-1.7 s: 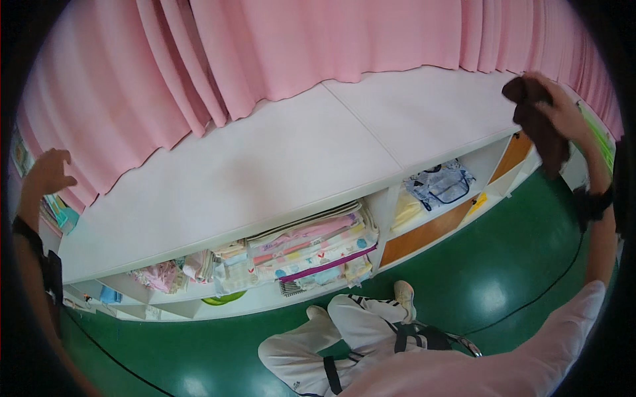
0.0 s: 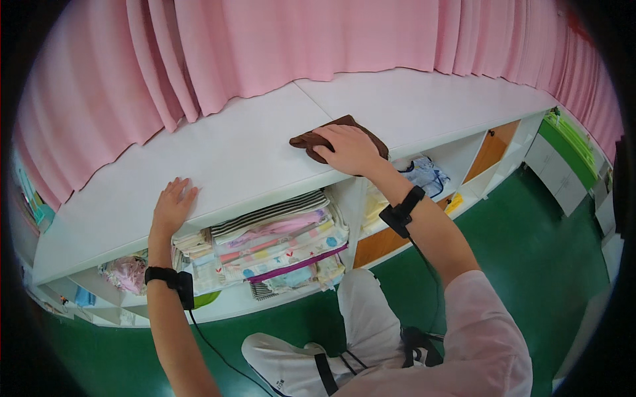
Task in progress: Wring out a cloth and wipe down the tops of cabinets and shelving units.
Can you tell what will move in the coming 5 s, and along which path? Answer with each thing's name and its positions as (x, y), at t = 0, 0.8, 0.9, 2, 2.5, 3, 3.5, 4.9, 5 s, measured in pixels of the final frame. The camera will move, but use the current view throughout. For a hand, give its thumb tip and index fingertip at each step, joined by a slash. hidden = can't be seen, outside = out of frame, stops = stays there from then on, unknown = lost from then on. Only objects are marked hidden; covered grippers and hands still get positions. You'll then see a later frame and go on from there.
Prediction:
brown cloth: (338, 142) (338, 145) (337, 144) hidden hidden hidden (346, 158) (352, 136) (354, 131)
left hand: (193, 192)/(185, 182) (191, 193)/(183, 184) (191, 194)/(183, 184) (223, 223)/(227, 212) (260, 246)/(263, 235) (241, 236)/(241, 226) (205, 186)/(203, 171) (219, 168)/(211, 171) (224, 162)/(216, 161)

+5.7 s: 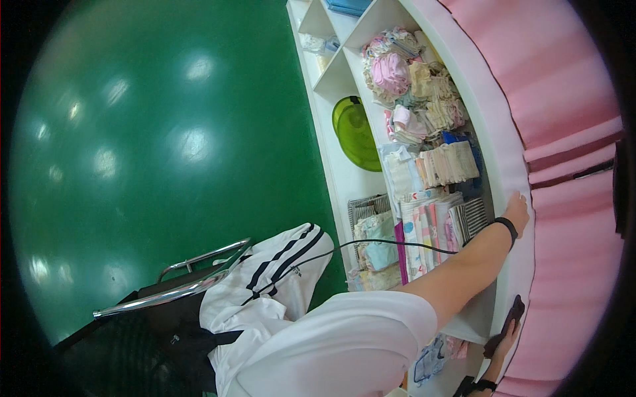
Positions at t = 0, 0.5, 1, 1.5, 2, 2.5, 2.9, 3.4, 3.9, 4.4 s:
left hand: (517, 230)/(518, 217) (510, 228)/(512, 214) (509, 222)/(508, 209) (505, 212)/(508, 197) (508, 209)/(510, 195) unknown

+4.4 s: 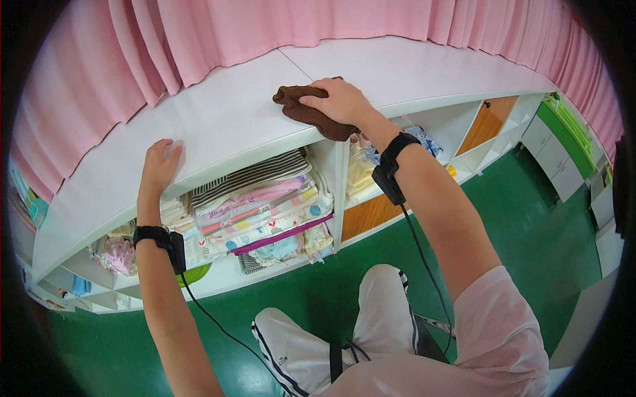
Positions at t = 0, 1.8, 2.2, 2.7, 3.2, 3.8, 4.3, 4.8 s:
brown cloth: (315, 108) (245, 147) (415, 96) (215, 140) (356, 89) (273, 115) (216, 140) (384, 90)
left hand: (178, 148)/(170, 142) (166, 156)/(157, 143) (172, 154)/(160, 136) (165, 145)/(147, 128) (161, 148)/(144, 136) (168, 144)/(148, 131) (165, 143)/(150, 135) (173, 151)/(161, 144)
right hand: (304, 100)/(312, 93) (237, 153)/(250, 143) (403, 86)/(415, 83) (192, 154)/(203, 132) (341, 88)/(353, 83) (254, 124)/(261, 109) (197, 152)/(204, 135) (372, 85)/(383, 76)

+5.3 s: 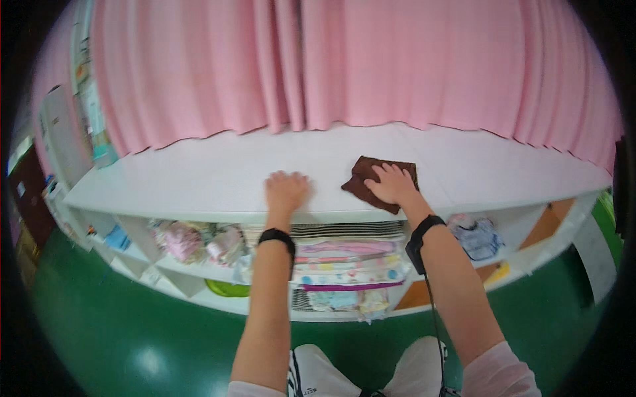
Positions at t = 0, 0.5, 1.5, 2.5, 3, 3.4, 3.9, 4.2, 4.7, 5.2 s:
brown cloth: (382, 183) (318, 189) (478, 191) (438, 196) (477, 197) (475, 197) (456, 193) (453, 194) (445, 195) (442, 200)
left hand: (302, 180)/(292, 179) (300, 171)/(286, 165) (299, 183)/(290, 177) (280, 173)/(274, 170) (287, 176)/(279, 171) (286, 177)/(280, 174) (287, 177)/(282, 172) (285, 179)/(282, 176) (263, 172)/(257, 167) (240, 172)/(229, 168)
right hand: (366, 184)/(374, 167) (304, 193)/(310, 174) (468, 185)/(475, 176) (432, 214)/(439, 195) (468, 214)/(483, 189) (469, 217)/(476, 186) (451, 223)/(453, 189) (449, 218)/(448, 188) (435, 214)/(438, 191) (435, 218)/(435, 194)

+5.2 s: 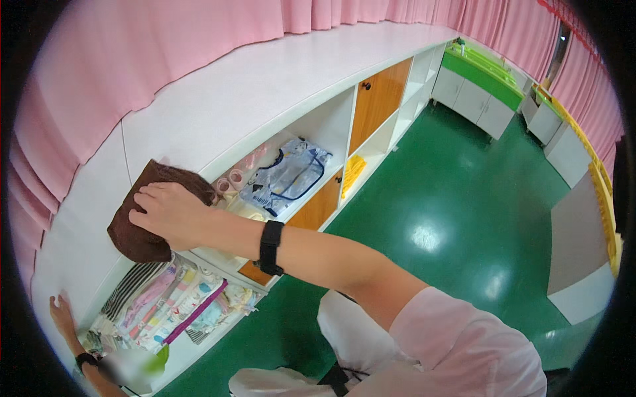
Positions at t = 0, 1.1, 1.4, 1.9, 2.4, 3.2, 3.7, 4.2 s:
brown cloth: (157, 210) (295, 106) (264, 126) (264, 124) (352, 75) (363, 71) stops
left hand: (58, 296)/(54, 296) (106, 250)/(102, 241) (105, 236)/(103, 231) (84, 274)/(81, 263) (92, 258)/(82, 250) (177, 134)/(166, 126) (216, 131)/(208, 125) (203, 134)/(194, 129)
right hand: (166, 235)/(140, 216) (302, 116)/(294, 101) (268, 148)/(255, 119) (264, 140)/(257, 120) (354, 89)/(349, 71) (360, 72)/(360, 62) (364, 85)/(361, 70) (359, 87)/(356, 67)

